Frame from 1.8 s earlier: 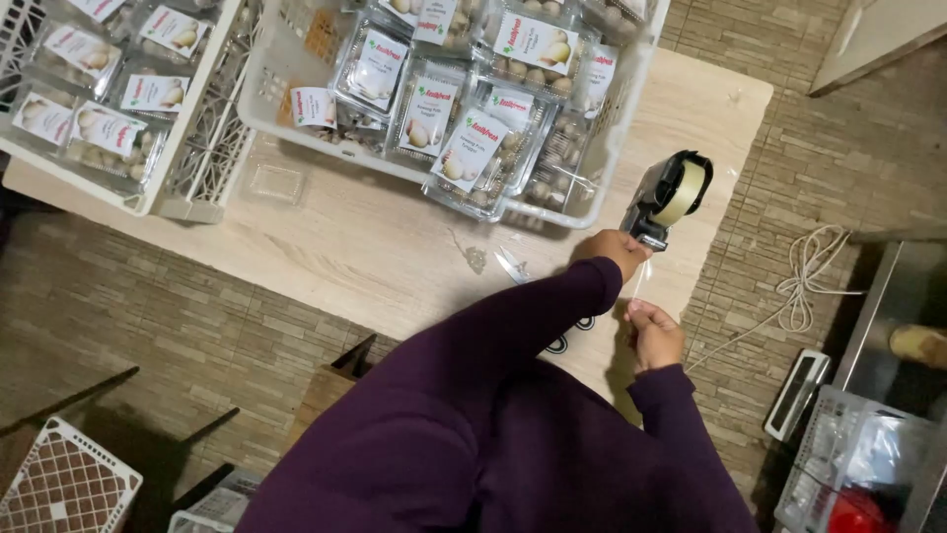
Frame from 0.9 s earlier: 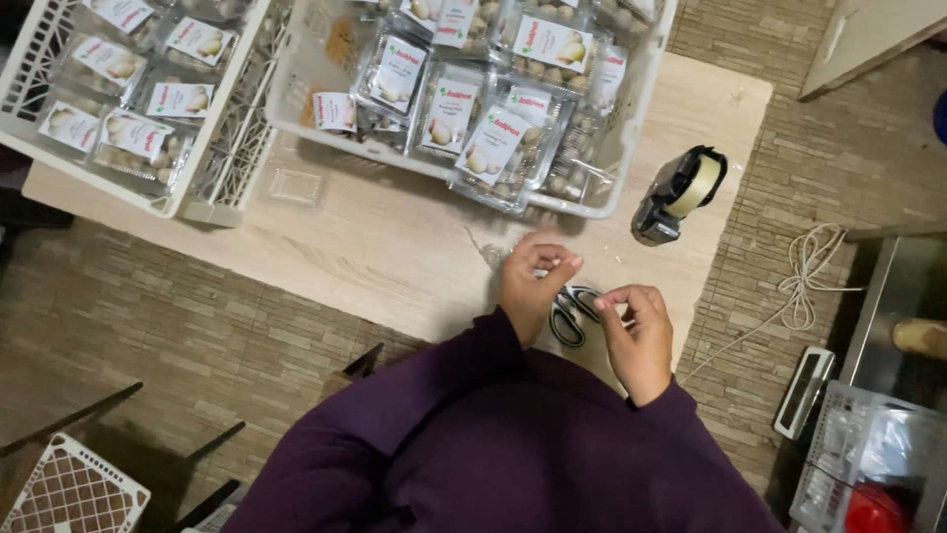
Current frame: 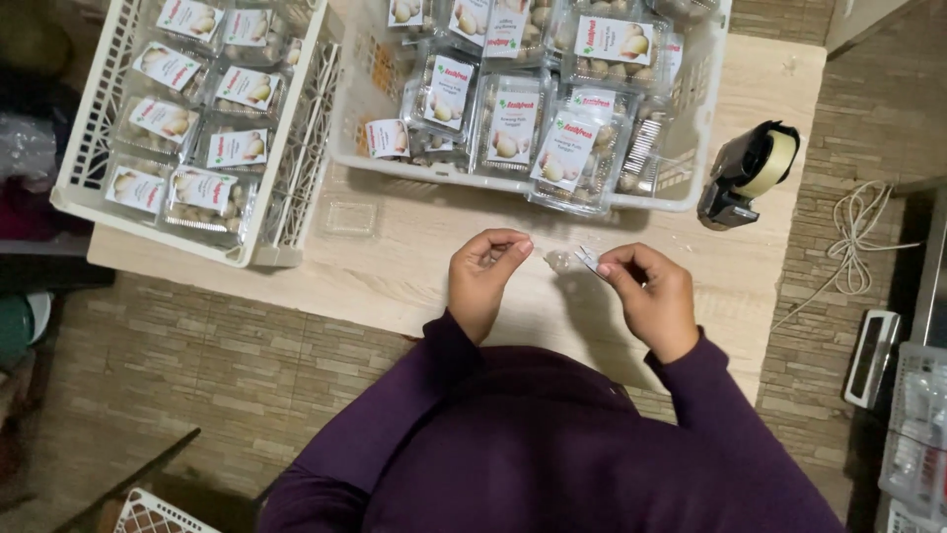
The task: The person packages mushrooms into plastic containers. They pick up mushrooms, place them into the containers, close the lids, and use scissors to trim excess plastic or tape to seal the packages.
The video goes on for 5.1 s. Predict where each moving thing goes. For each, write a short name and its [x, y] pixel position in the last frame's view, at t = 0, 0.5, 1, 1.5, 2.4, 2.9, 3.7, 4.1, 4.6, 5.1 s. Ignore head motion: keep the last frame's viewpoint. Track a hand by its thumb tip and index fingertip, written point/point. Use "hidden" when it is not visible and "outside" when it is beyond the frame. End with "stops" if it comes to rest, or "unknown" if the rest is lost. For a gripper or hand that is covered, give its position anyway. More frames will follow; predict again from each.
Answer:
strip of clear tape: [564, 256] [569, 222] [565, 213] [564, 211] [563, 207] [559, 205] [588, 214] [588, 219] [580, 215] [579, 212]
left hand: [530, 241]/[526, 237] [524, 213]/[504, 176] [529, 201]/[511, 174] [529, 200]/[512, 174] [532, 197]/[515, 179] [528, 193]/[513, 178] [582, 210]/[612, 166] [579, 220]/[610, 168] [585, 216]/[609, 166] [574, 207]/[605, 168]
right hand: [598, 265]/[600, 265] [615, 232]/[628, 199] [603, 225]/[622, 196] [602, 221]/[623, 191] [599, 219]/[608, 206] [593, 217]/[593, 219] [600, 229]/[601, 221] [603, 236]/[610, 212] [580, 238]/[576, 238] [579, 221]/[576, 229]

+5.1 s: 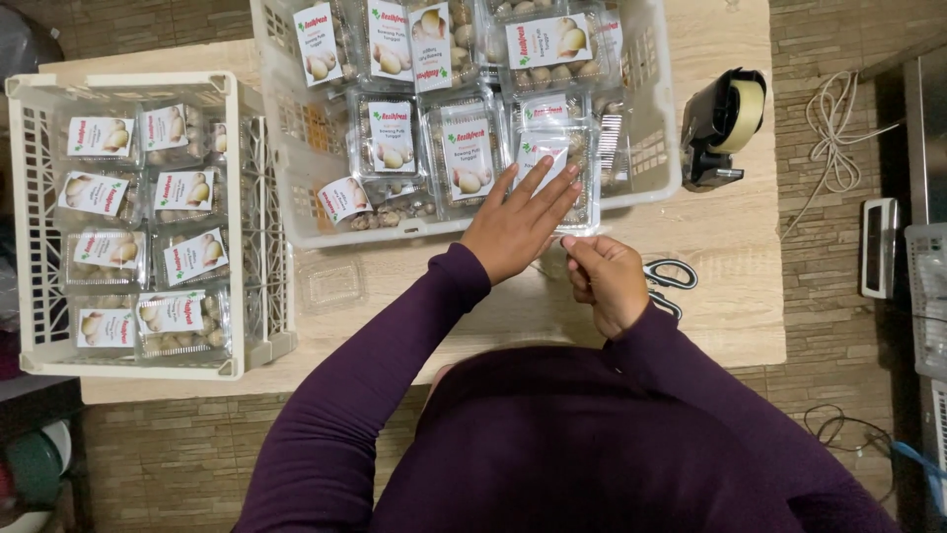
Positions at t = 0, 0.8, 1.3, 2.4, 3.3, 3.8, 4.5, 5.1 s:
black and white scissors: [653, 277] [653, 277] [653, 277] [653, 277] [653, 277] [634, 274] [648, 290] [623, 262]
left hand: [557, 227]/[580, 185] [516, 247]/[522, 269] [542, 229]/[540, 240] [591, 233]/[591, 245] [592, 230]/[588, 249] [604, 220]/[600, 237] [603, 229]/[596, 246] [617, 229]/[608, 248]
right hand: [567, 243]/[566, 251] [569, 233]/[581, 248] [577, 234]/[589, 247] [594, 227]/[590, 237] [597, 219]/[598, 227] [652, 315]/[640, 268] [627, 328]/[623, 295] [607, 293]/[595, 274]

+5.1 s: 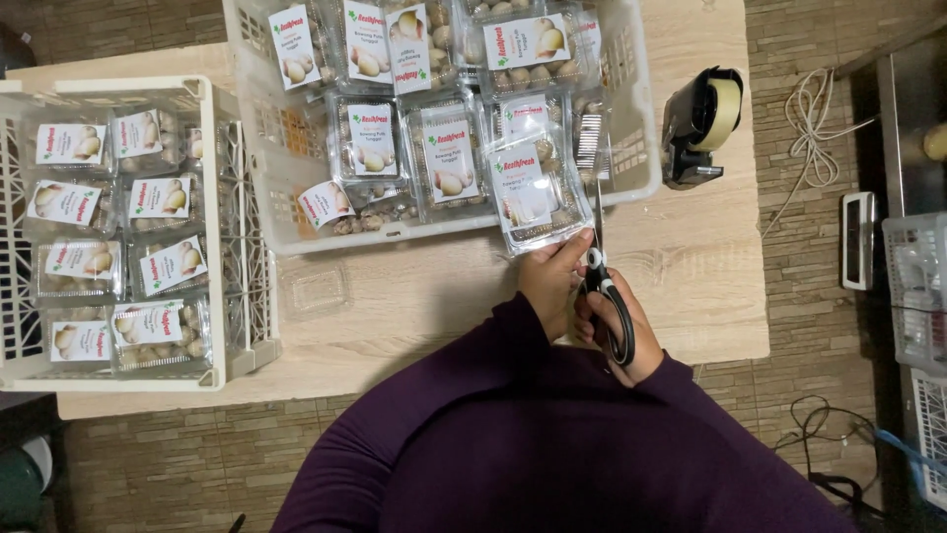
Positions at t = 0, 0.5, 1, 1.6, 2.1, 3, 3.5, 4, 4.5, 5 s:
clear labeled plastic container: [536, 190] [537, 188] [532, 200] [519, 219] [518, 221] [518, 220] [514, 225] [507, 224] [502, 226] [498, 228]
left hand: [597, 229]/[589, 248] [512, 201]/[514, 222] [545, 232]/[540, 232] [546, 258]/[541, 256] [547, 259]/[542, 258] [547, 257]/[543, 259] [543, 260]/[539, 265] [536, 260]/[532, 263] [525, 267]/[522, 265] [523, 271]/[520, 267]

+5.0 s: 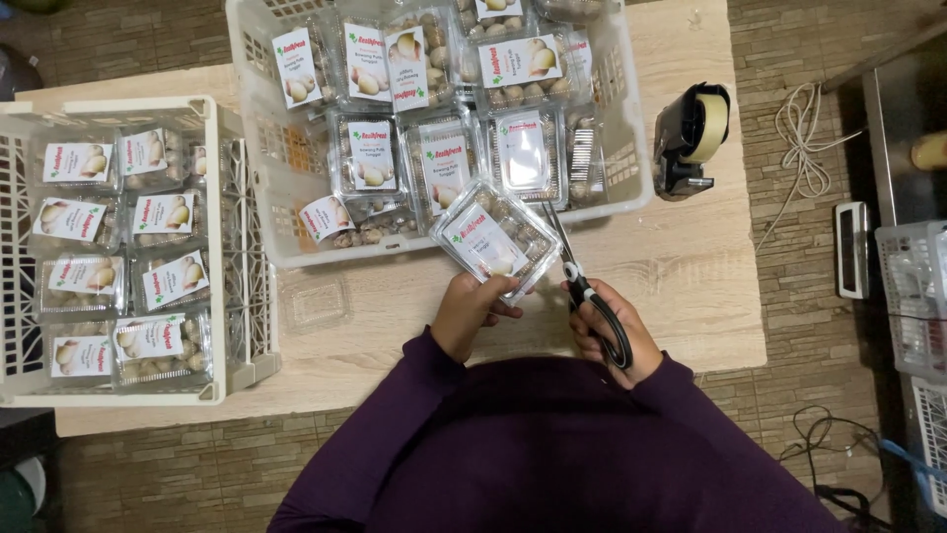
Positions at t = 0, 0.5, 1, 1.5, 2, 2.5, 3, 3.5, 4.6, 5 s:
clear labeled plastic container: [494, 240] [493, 243] [491, 256] [478, 285] [477, 287] [482, 290] [487, 292] [487, 281] [152, 259] [163, 257]
black and white scissors: [573, 272] [581, 267] [576, 272] [562, 280] [562, 283] [556, 284] [561, 286] [556, 268] [537, 300] [547, 297]
left hand: [519, 281]/[517, 277] [516, 288]/[513, 280] [489, 251]/[488, 249] [462, 282]/[468, 263] [466, 283]/[473, 273] [471, 291]/[479, 276] [473, 290]/[482, 279] [470, 278]/[481, 278] [143, 261]/[160, 262] [151, 249]/[156, 267]
right hand: [580, 302]/[565, 288] [585, 296]/[571, 283] [585, 307]/[577, 278] [586, 315]/[570, 284] [589, 317]/[571, 286] [584, 313]/[563, 286] [592, 315]/[571, 292] [584, 297]/[562, 274] [565, 325]/[553, 289] [571, 326]/[562, 288]

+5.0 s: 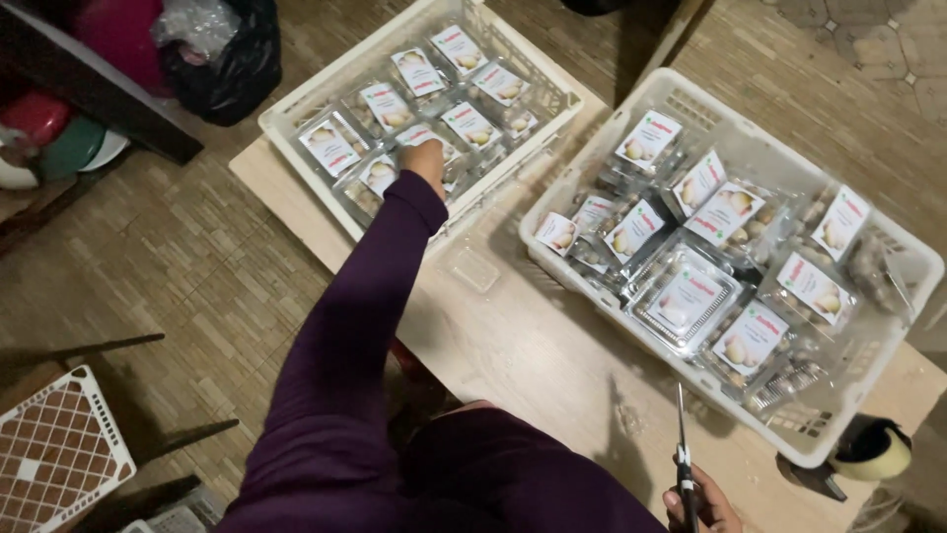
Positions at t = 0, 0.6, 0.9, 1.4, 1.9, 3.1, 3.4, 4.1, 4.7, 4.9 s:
clear labeled plastic container: [434, 151] [437, 165] [450, 169] stops
clear labeled plastic container: [687, 298] [687, 298] [687, 298] [692, 296] [762, 360] [712, 390] [747, 400] [739, 397] stops
black and white scissors: [682, 459] [694, 507] [749, 511] [781, 503] outside stops
left hand: [440, 142]/[417, 150] [472, 147]/[456, 130] [628, 232]/[629, 222] [666, 266]/[665, 269] [727, 308]/[732, 315] [702, 334]/[704, 344] [734, 341]/[735, 353] [718, 335]/[723, 347] [730, 345]/[732, 355] [734, 346]/[732, 355]
right hand: [665, 494]/[677, 459] outside/[684, 514] [699, 530]/[732, 521] [723, 506]/[740, 501] [814, 426]/[826, 410] [801, 402]/[796, 407] [852, 413]/[835, 413] [824, 416]/[823, 400] [811, 419]/[803, 419] [808, 422]/[797, 420]

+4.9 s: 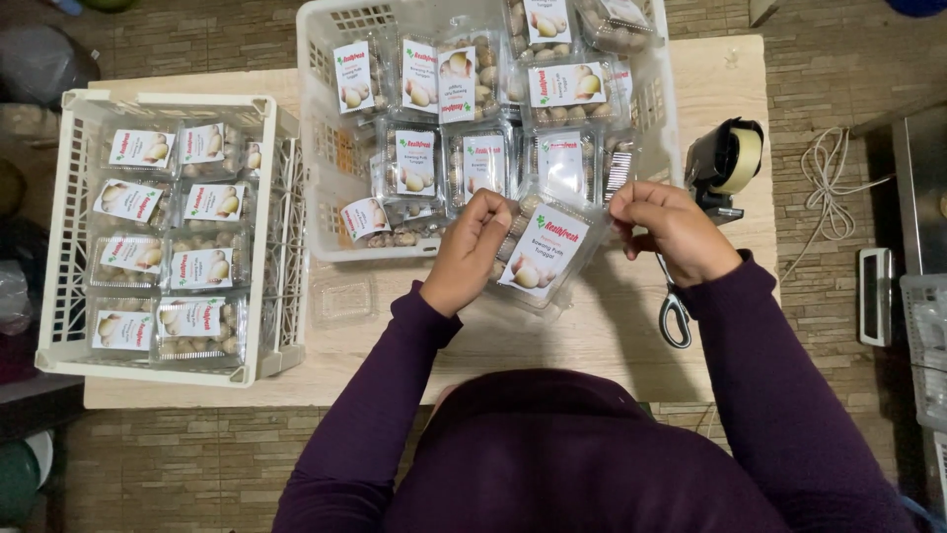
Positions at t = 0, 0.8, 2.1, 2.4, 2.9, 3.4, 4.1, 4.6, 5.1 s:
clear labeled plastic container: [543, 252] [552, 315] [541, 320] [540, 323] [534, 298] [533, 311] [534, 317] [521, 276] [512, 267]
left hand: [502, 212]/[508, 221] [537, 262]/[542, 272] [533, 265]/[534, 277] [538, 268]/[536, 279] [520, 246]/[525, 257] [526, 255]/[528, 267] [530, 257]/[529, 271] [505, 218]/[510, 229] [491, 215]/[496, 226]
right hand: [616, 212]/[607, 218] [581, 236]/[573, 238] [574, 245]/[565, 244] [571, 245]/[565, 247] [597, 212]/[592, 219] [576, 233]/[562, 234] [573, 230]/[572, 244] [620, 210]/[612, 221] [611, 204]/[626, 218]

